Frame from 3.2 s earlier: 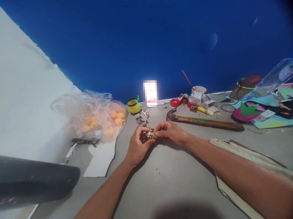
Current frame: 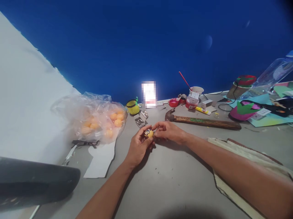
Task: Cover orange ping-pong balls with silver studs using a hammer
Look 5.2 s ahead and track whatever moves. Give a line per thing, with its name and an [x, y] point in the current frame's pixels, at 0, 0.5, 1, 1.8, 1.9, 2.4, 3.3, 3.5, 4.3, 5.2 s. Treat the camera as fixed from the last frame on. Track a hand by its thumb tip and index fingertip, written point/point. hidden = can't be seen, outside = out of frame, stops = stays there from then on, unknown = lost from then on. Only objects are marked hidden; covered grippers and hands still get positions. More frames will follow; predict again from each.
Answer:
claw hammer with wooden handle: [199, 122] [199, 122] [200, 122] [184, 119] [184, 118] [183, 123] [181, 123] [183, 120] [181, 122] [199, 129]
left hand: [155, 137]/[152, 127] [152, 136]/[152, 126] [153, 136]/[150, 128] [153, 139]/[150, 131] [154, 139]/[150, 131] [153, 141]/[151, 135] [154, 138]/[151, 132] [153, 138]/[149, 129] [153, 138]/[150, 132] [151, 141]/[149, 127]
right hand: [152, 136]/[152, 132] [153, 140]/[149, 130] [174, 121]/[177, 119] [159, 120]/[160, 117] [160, 119]/[161, 116] [156, 125]/[158, 125] [158, 123]/[158, 119] [159, 121]/[160, 117] [158, 123]/[159, 120] [169, 120]/[168, 115]

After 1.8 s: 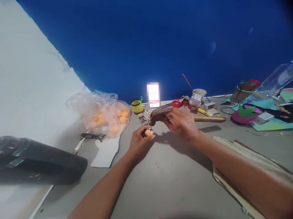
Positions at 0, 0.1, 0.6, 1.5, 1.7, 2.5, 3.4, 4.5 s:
claw hammer with wooden handle: [184, 117] [183, 117] [183, 121] [181, 121] [183, 119] [181, 120] [199, 129] [197, 127]
left hand: [154, 136]/[152, 129] [155, 136]/[152, 129] [155, 138]/[153, 133] [155, 135]/[153, 129] [155, 135]/[151, 127] [155, 134]/[152, 129] [153, 137]/[151, 125] [151, 126]/[153, 126]
right hand: [161, 118]/[162, 116] [162, 117]/[163, 115] [158, 123]/[159, 123] [160, 121]/[160, 118] [161, 120]/[162, 116] [160, 121]/[161, 118] [170, 119]/[169, 115] [152, 140]/[151, 134]

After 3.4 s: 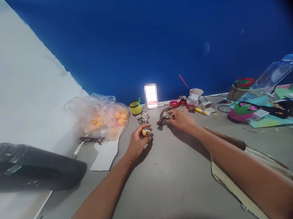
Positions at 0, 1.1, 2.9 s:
orange ping-pong ball with silver studs: [146, 132] [152, 134] [155, 136]
left hand: [152, 138]/[150, 126] [150, 127]/[152, 127] unknown
right hand: [169, 120]/[168, 115] [152, 141]/[151, 135] [156, 140]/[155, 137]

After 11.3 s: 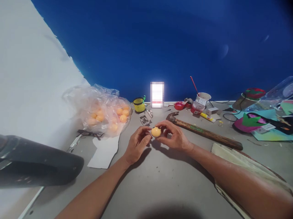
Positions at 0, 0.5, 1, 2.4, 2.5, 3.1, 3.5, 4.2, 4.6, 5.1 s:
orange ping-pong ball with silver studs: [156, 132] [150, 135] [151, 134] [155, 135] [154, 135] [149, 135] [155, 129] stops
left hand: [150, 136]/[151, 132] [154, 140]/[151, 130] [153, 136]/[150, 129] [156, 139]/[156, 134] [155, 138]/[154, 136] [150, 137]/[147, 131] [150, 137]/[147, 124] [146, 136]/[147, 128] [148, 137]/[148, 130] [149, 137]/[149, 133]
right hand: [157, 138]/[155, 129] [160, 135]/[156, 131] [158, 134]/[156, 132] [157, 142]/[148, 130] [155, 141]/[149, 129] [159, 134]/[156, 134] [160, 134]/[157, 133] [147, 117]/[145, 118] stops

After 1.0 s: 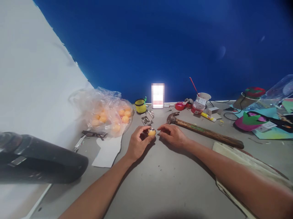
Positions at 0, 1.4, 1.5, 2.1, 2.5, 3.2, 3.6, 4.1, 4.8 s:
orange ping-pong ball with silver studs: [152, 133] [157, 134] [156, 134] [151, 134] [156, 129] stops
left hand: [154, 135]/[152, 129] [157, 138]/[157, 133] [156, 137]/[155, 136] [151, 137]/[149, 131] [151, 137]/[149, 125] [148, 136]/[148, 128] [150, 137]/[150, 130] [150, 138]/[151, 133] [156, 137]/[154, 124]
right hand: [160, 134]/[157, 132] [158, 141]/[150, 130] [157, 140]/[150, 129] [160, 134]/[158, 134] [161, 133]/[158, 133] [148, 117]/[146, 118] [147, 118]/[144, 118] [146, 119]/[144, 118] [166, 134]/[168, 134]

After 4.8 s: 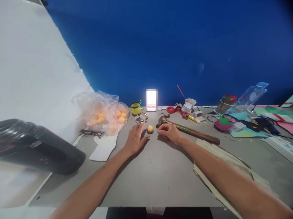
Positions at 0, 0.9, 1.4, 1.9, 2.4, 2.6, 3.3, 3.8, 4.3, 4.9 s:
orange ping-pong ball with silver studs: [150, 129] [148, 129] [144, 132] [147, 132] [145, 132] [145, 132] [148, 130] [147, 131] [151, 131] [151, 132]
left hand: [148, 135]/[147, 123] [148, 130]/[150, 126] [145, 127]/[147, 130] [147, 127]/[150, 128] [145, 125]/[149, 127] [144, 124]/[149, 129] [147, 127]/[150, 126] [146, 127]/[150, 126] [151, 130]/[152, 125] [153, 132]/[153, 129]

